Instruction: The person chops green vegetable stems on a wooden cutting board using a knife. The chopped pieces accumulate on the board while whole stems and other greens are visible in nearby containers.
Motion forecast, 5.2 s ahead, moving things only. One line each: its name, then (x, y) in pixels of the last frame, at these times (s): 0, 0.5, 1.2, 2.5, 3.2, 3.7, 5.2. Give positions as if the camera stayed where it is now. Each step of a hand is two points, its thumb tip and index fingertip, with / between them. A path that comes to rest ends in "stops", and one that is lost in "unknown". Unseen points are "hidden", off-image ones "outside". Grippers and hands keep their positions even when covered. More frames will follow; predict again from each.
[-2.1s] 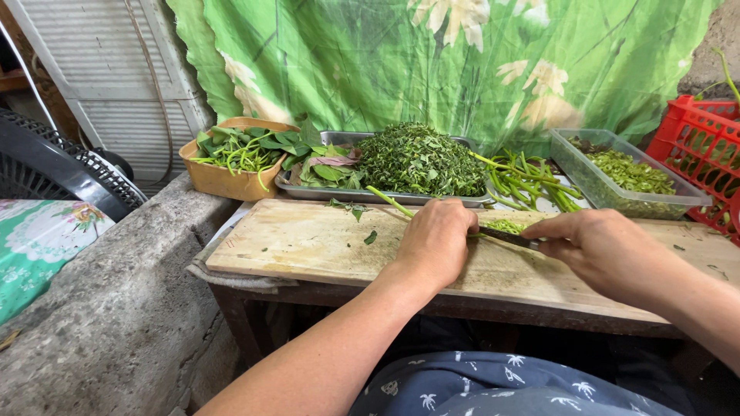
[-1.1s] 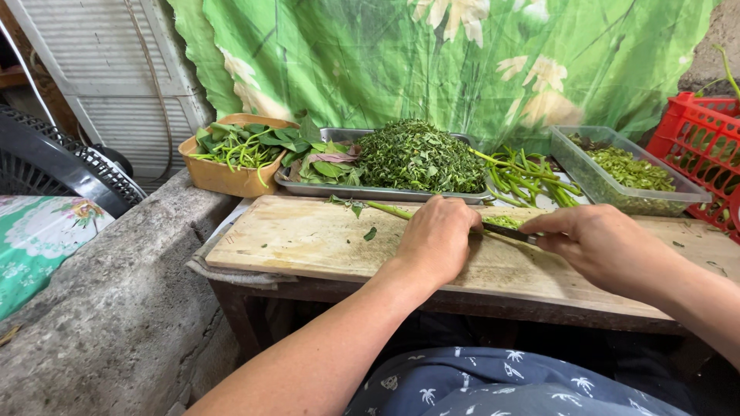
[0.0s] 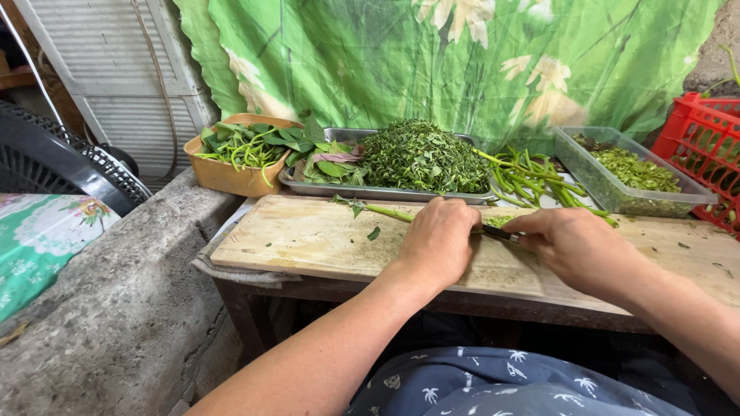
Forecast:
small dark kitchen knife: (506, 236) (529, 236) (535, 236) (529, 239) (535, 237) (509, 238) (530, 237)
right hand: (518, 242)/(505, 227) (547, 242)/(536, 226) (563, 246)/(546, 234) (545, 246)/(534, 230) (549, 242)/(541, 229) (521, 244)/(508, 230) (545, 243)/(534, 225)

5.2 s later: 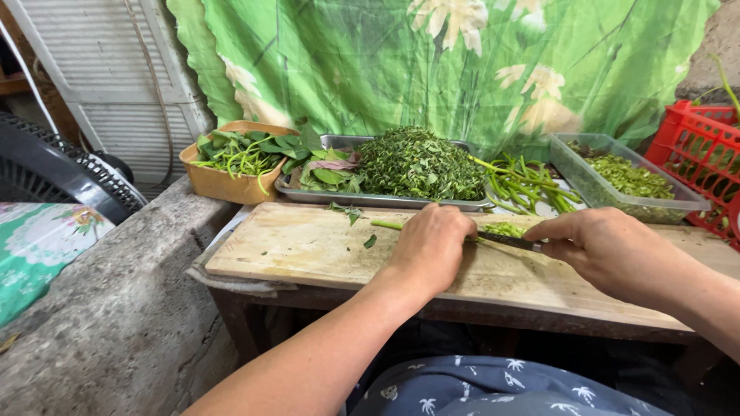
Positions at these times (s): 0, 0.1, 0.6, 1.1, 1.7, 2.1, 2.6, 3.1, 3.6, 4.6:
small dark kitchen knife: (524, 244) (524, 245) (508, 242) (522, 246) (506, 243) (526, 244) (500, 246) (523, 245) (502, 243) (499, 244)
right hand: (539, 249)/(527, 232) (540, 251)/(530, 236) (530, 250)/(515, 236) (538, 251)/(527, 237) (524, 249)/(512, 236) (543, 249)/(529, 234) (514, 252)/(503, 239) (539, 252)/(528, 236) (517, 250)/(501, 233) (514, 250)/(498, 238)

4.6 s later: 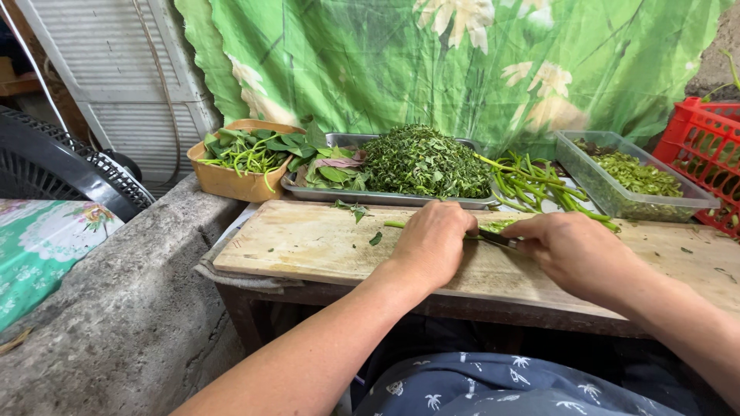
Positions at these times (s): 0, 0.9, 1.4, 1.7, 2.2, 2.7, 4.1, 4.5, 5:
small dark kitchen knife: (503, 240) (519, 239) (502, 241) (519, 238) (509, 241) (528, 238) (517, 244) (518, 240) (511, 241)
long green vegetable stem: (406, 226) (406, 227) (404, 226) (402, 225) (403, 226) (404, 228) (406, 228) (466, 235) (472, 236)
right hand: (518, 246)/(502, 234) (532, 247)/(523, 231) (513, 249)/(501, 233) (534, 247)/(522, 231) (525, 249)/(510, 233) (548, 246)/(535, 236) (538, 252)/(522, 237) (537, 250)/(526, 238) (528, 248)/(515, 234)

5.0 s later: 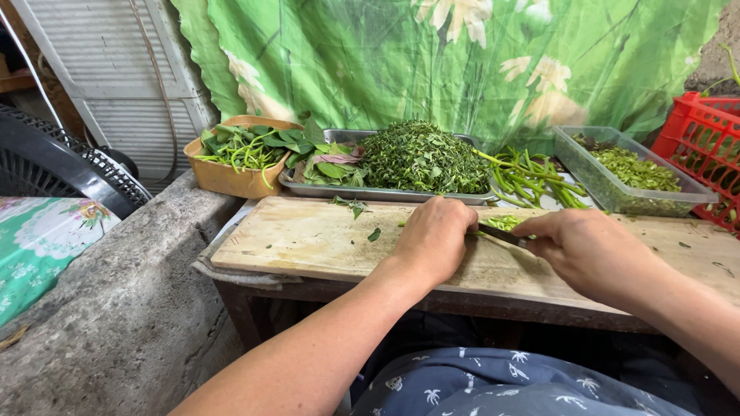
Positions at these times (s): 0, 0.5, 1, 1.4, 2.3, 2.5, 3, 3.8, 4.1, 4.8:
small dark kitchen knife: (511, 238) (527, 238) (506, 237) (512, 238) (519, 239) (521, 238) (503, 239) (504, 238) (531, 238) (507, 237)
right hand: (529, 246)/(515, 232) (544, 245)/(534, 233) (523, 246)/(506, 228) (531, 249)/(520, 233) (538, 250)/(527, 233) (541, 246)/(527, 230) (517, 246)/(505, 232) (517, 245)/(506, 232) (556, 247)/(539, 234) (521, 246)/(512, 234)

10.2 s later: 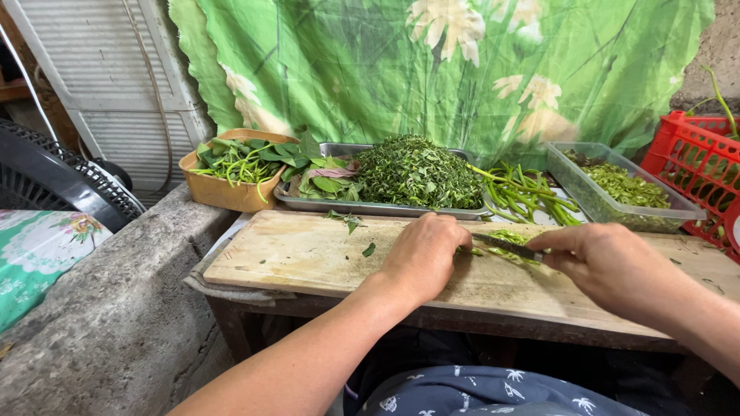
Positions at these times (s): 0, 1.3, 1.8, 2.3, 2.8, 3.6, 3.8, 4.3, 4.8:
small dark kitchen knife: (524, 252) (510, 255) (524, 255) (506, 256) (519, 248) (525, 250) (516, 258) (491, 253) (513, 257)
right hand: (542, 260)/(532, 244) (529, 261)/(514, 247) (551, 265)/(534, 252) (523, 261)/(510, 250) (535, 256)/(528, 243) (543, 259)/(530, 243) (535, 266)/(520, 250) (509, 260)/(495, 246) (532, 263)/(519, 253)

